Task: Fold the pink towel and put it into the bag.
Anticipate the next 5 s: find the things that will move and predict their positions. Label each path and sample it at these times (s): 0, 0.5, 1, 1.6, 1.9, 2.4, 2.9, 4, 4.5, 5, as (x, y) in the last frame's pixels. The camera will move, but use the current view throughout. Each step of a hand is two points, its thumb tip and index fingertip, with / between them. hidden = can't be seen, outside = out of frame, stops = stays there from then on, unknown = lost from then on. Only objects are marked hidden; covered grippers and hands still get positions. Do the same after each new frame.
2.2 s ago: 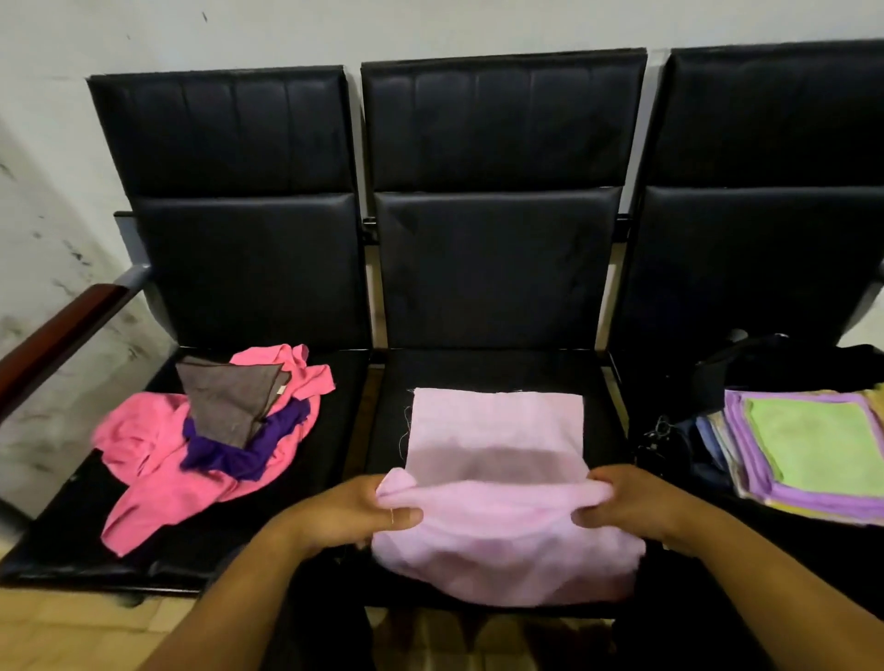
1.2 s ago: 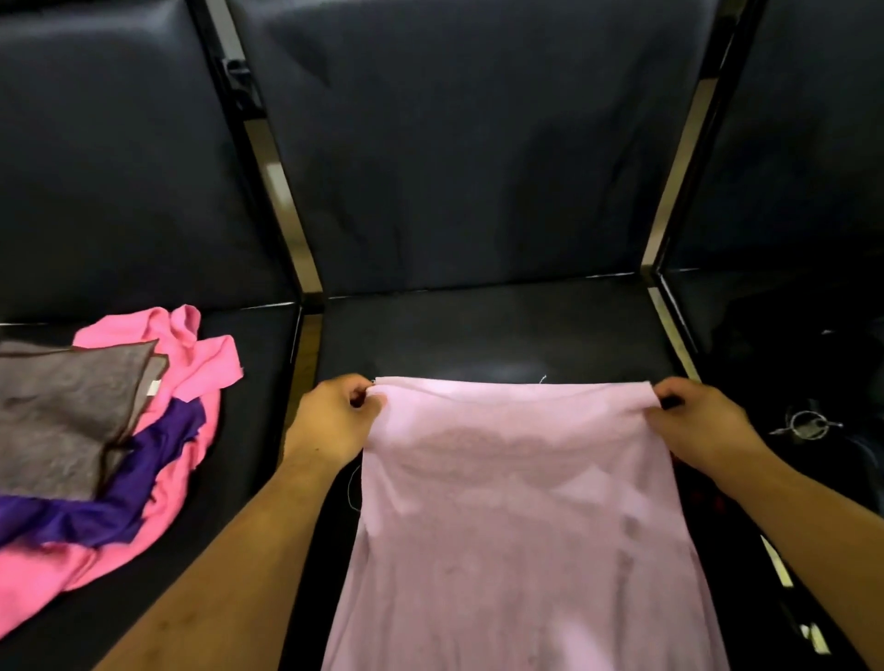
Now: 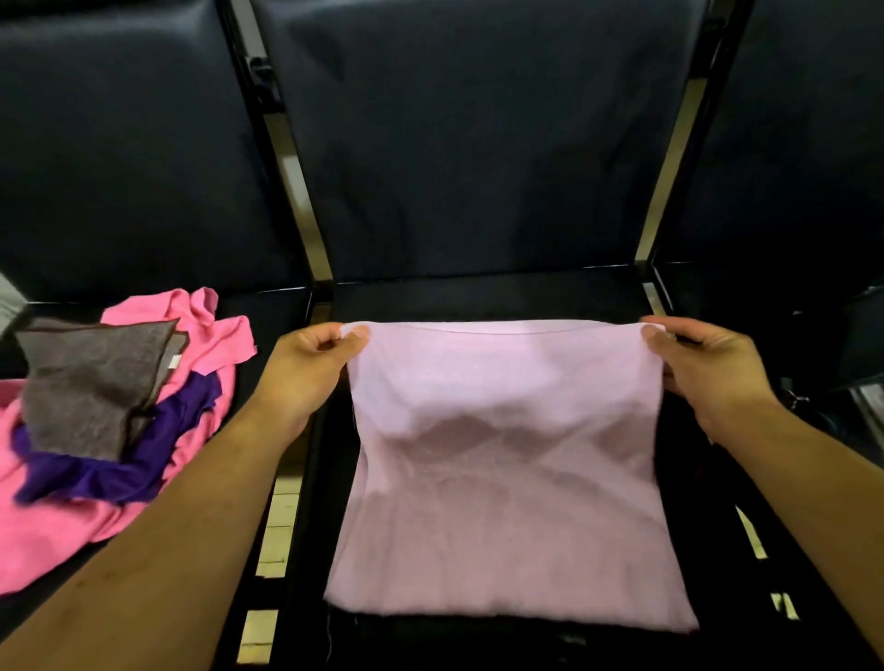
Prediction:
light pink towel: (508, 473) (508, 441) (551, 645) outside hidden outside (502, 560) (488, 524) (445, 546) (382, 524)
left hand: (363, 330)/(369, 330) (321, 312)/(340, 299) (133, 352)/(175, 328) (97, 340)/(140, 300) outside (230, 621)/(246, 598) (336, 488)/(341, 475) outside/(550, 580) (363, 522)/(367, 501) (364, 542)/(346, 496)
right hand: (642, 330)/(638, 322) (680, 295)/(681, 277) (854, 324)/(784, 298) (822, 292)/(769, 308) outside (757, 557)/(746, 564) (648, 472)/(655, 477) (638, 556)/(645, 579) (577, 504)/(582, 500) (398, 632)/(398, 550)

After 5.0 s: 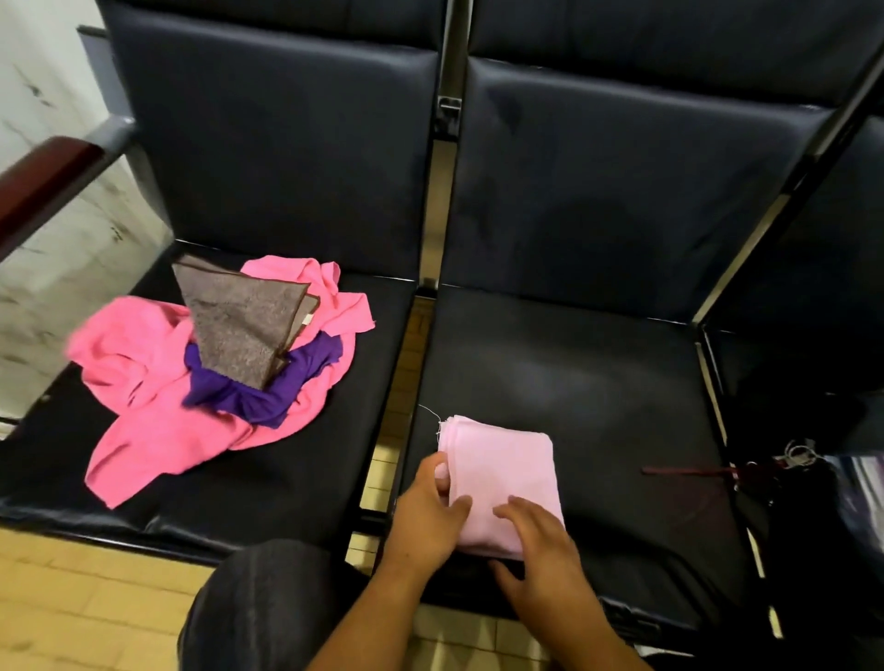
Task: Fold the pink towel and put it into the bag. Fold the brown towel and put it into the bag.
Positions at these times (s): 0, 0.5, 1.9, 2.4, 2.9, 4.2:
light pink towel: (501, 481) (485, 491) outside outside outside outside
brown towel: (245, 320) (245, 320) (245, 320) (245, 320) (245, 320) (297, 311)
left hand: (467, 495)/(455, 457) (439, 500)/(434, 455) outside outside outside (274, 302)/(275, 294)
right hand: (486, 567)/(492, 507) (518, 490)/(516, 499) outside outside outside (435, 396)/(433, 367)

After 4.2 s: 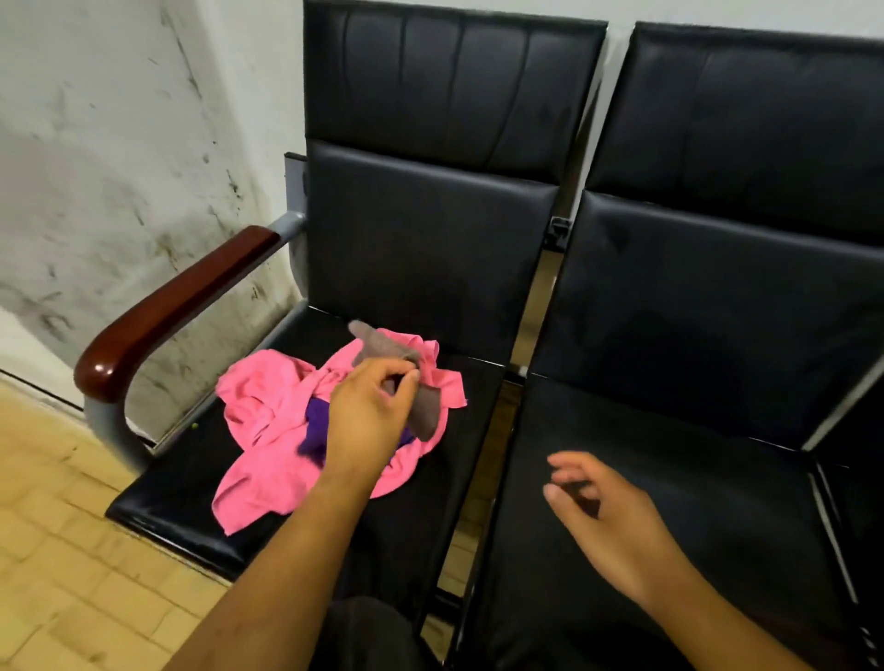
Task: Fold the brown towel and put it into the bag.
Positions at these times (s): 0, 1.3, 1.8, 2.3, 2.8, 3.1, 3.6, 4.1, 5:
brown towel: (407, 380) (712, 643) (793, 433) outside (653, 637) (656, 636) (661, 628) (671, 633) (620, 603)
left hand: (410, 376)/(412, 369) (668, 559)/(713, 554) (678, 401)/(701, 386) (570, 670)/outside (571, 545)/(577, 538) (573, 537)/(565, 511) outside outside/(644, 643) (585, 587)/(570, 552)
right hand: (547, 488)/(546, 457) outside outside outside (774, 636)/(768, 632) (766, 628)/(772, 619) outside outside (644, 647)/(655, 622)

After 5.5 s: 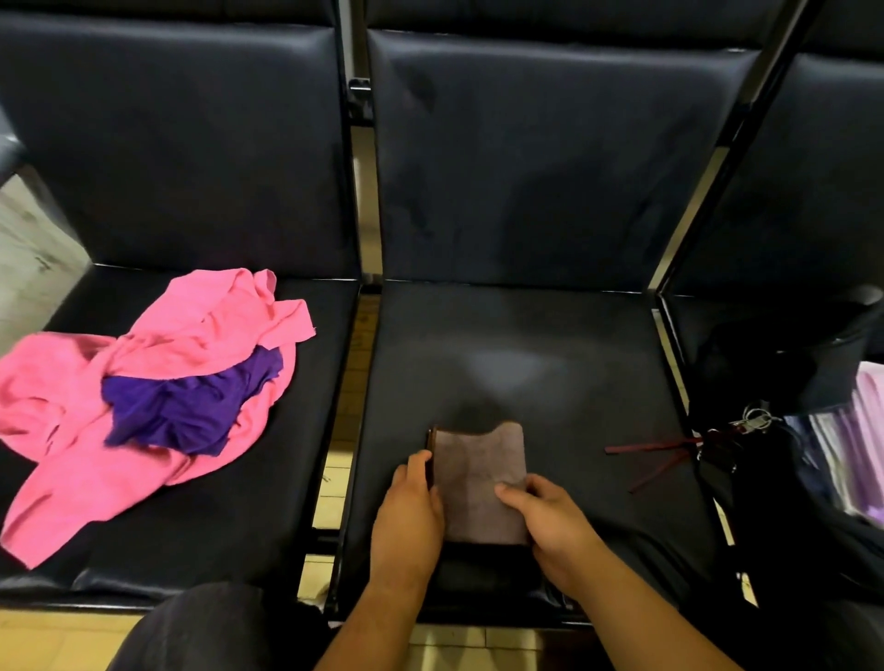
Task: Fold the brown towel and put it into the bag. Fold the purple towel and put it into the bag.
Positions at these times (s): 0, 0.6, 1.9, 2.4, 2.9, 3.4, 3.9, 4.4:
brown towel: (479, 484) (694, 459) outside outside stops
purple towel: (186, 408) (186, 408) (186, 408) (186, 408) (186, 408) (192, 399) (128, 362) (368, 644)
left hand: (437, 485)/(432, 451) (661, 441)/(633, 389) outside (612, 409)/(614, 363) (229, 461)/(204, 446) (213, 457)/(187, 428) (84, 276)/(100, 303) (372, 339)/(392, 348)
right hand: (495, 490)/(492, 490) (782, 468)/(769, 450) outside (658, 415)/(639, 409) (409, 445)/(399, 441) (343, 435)/(326, 438) (336, 405)/(327, 384) (467, 366)/(462, 361)

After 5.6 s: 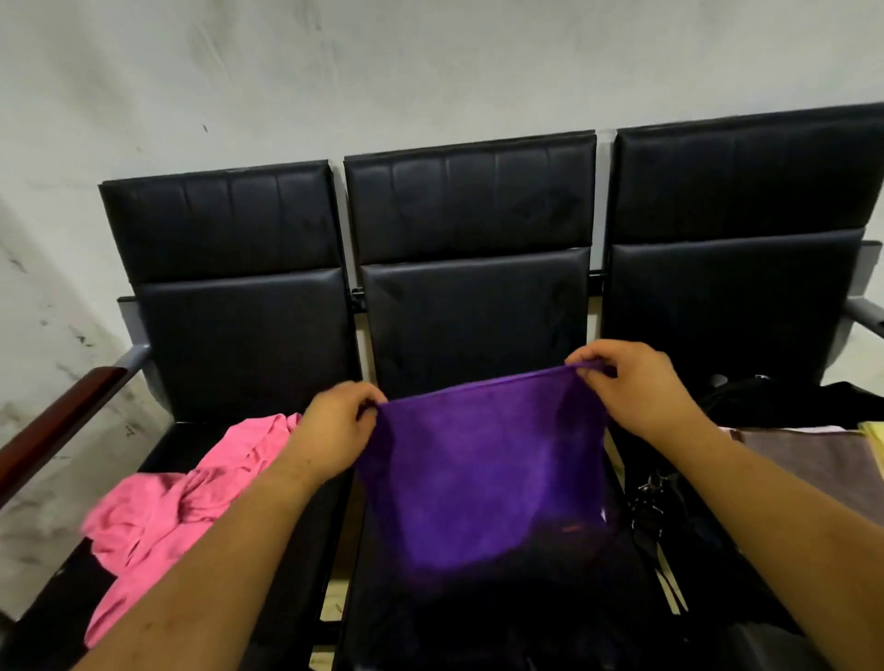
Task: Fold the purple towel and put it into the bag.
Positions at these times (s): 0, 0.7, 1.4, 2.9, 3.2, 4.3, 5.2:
purple towel: (483, 473) (482, 572) (491, 573) (490, 507) (480, 502) (487, 562) (484, 565)
left hand: (368, 417)/(386, 414) (371, 608)/(385, 607) (407, 530)/(408, 530) (388, 492)/(394, 480) (361, 476)/(372, 480) (410, 617)/(411, 587) (452, 612)/(447, 585)
right hand: (579, 371)/(567, 368) (577, 585)/(571, 584) (567, 554)/(566, 554) (594, 505)/(592, 497) (585, 483)/(582, 479) (592, 593)/(606, 587) (583, 588)/(591, 600)

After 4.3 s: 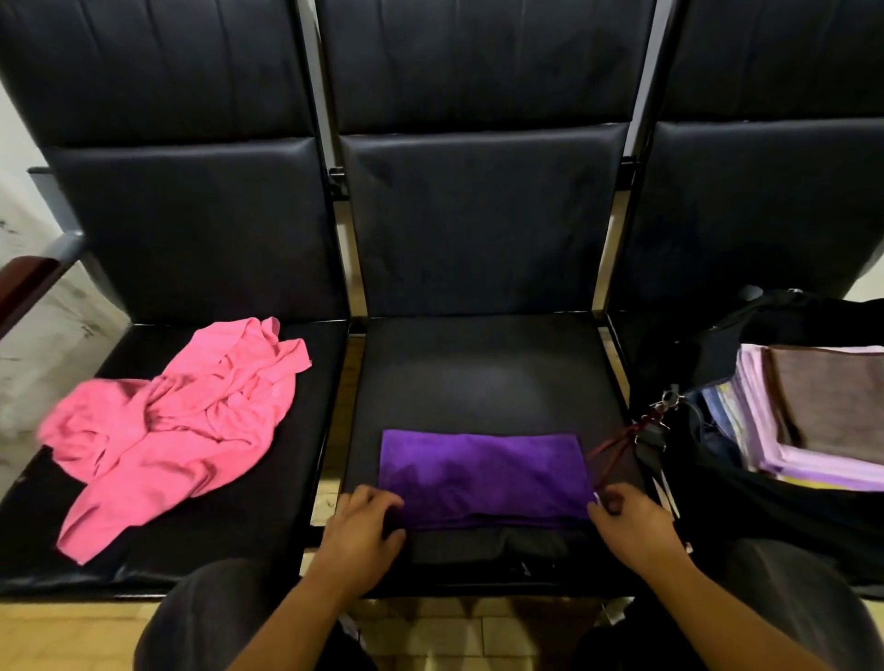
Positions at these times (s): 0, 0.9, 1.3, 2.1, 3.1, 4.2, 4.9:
purple towel: (483, 479) (480, 480) (482, 481) (476, 486) (426, 472) (663, 435) (846, 402)
left hand: (405, 531)/(404, 502) (447, 524)/(442, 499) (398, 527)/(401, 518) (480, 561)/(481, 506) (396, 473)/(384, 448) (615, 412)/(586, 374) (813, 379)/(784, 361)
right hand: (590, 508)/(604, 502) (579, 502)/(587, 514) (591, 516)/(595, 516) (568, 518)/(595, 530) (414, 517)/(416, 483) (725, 444)/(712, 416) (880, 416)/outside

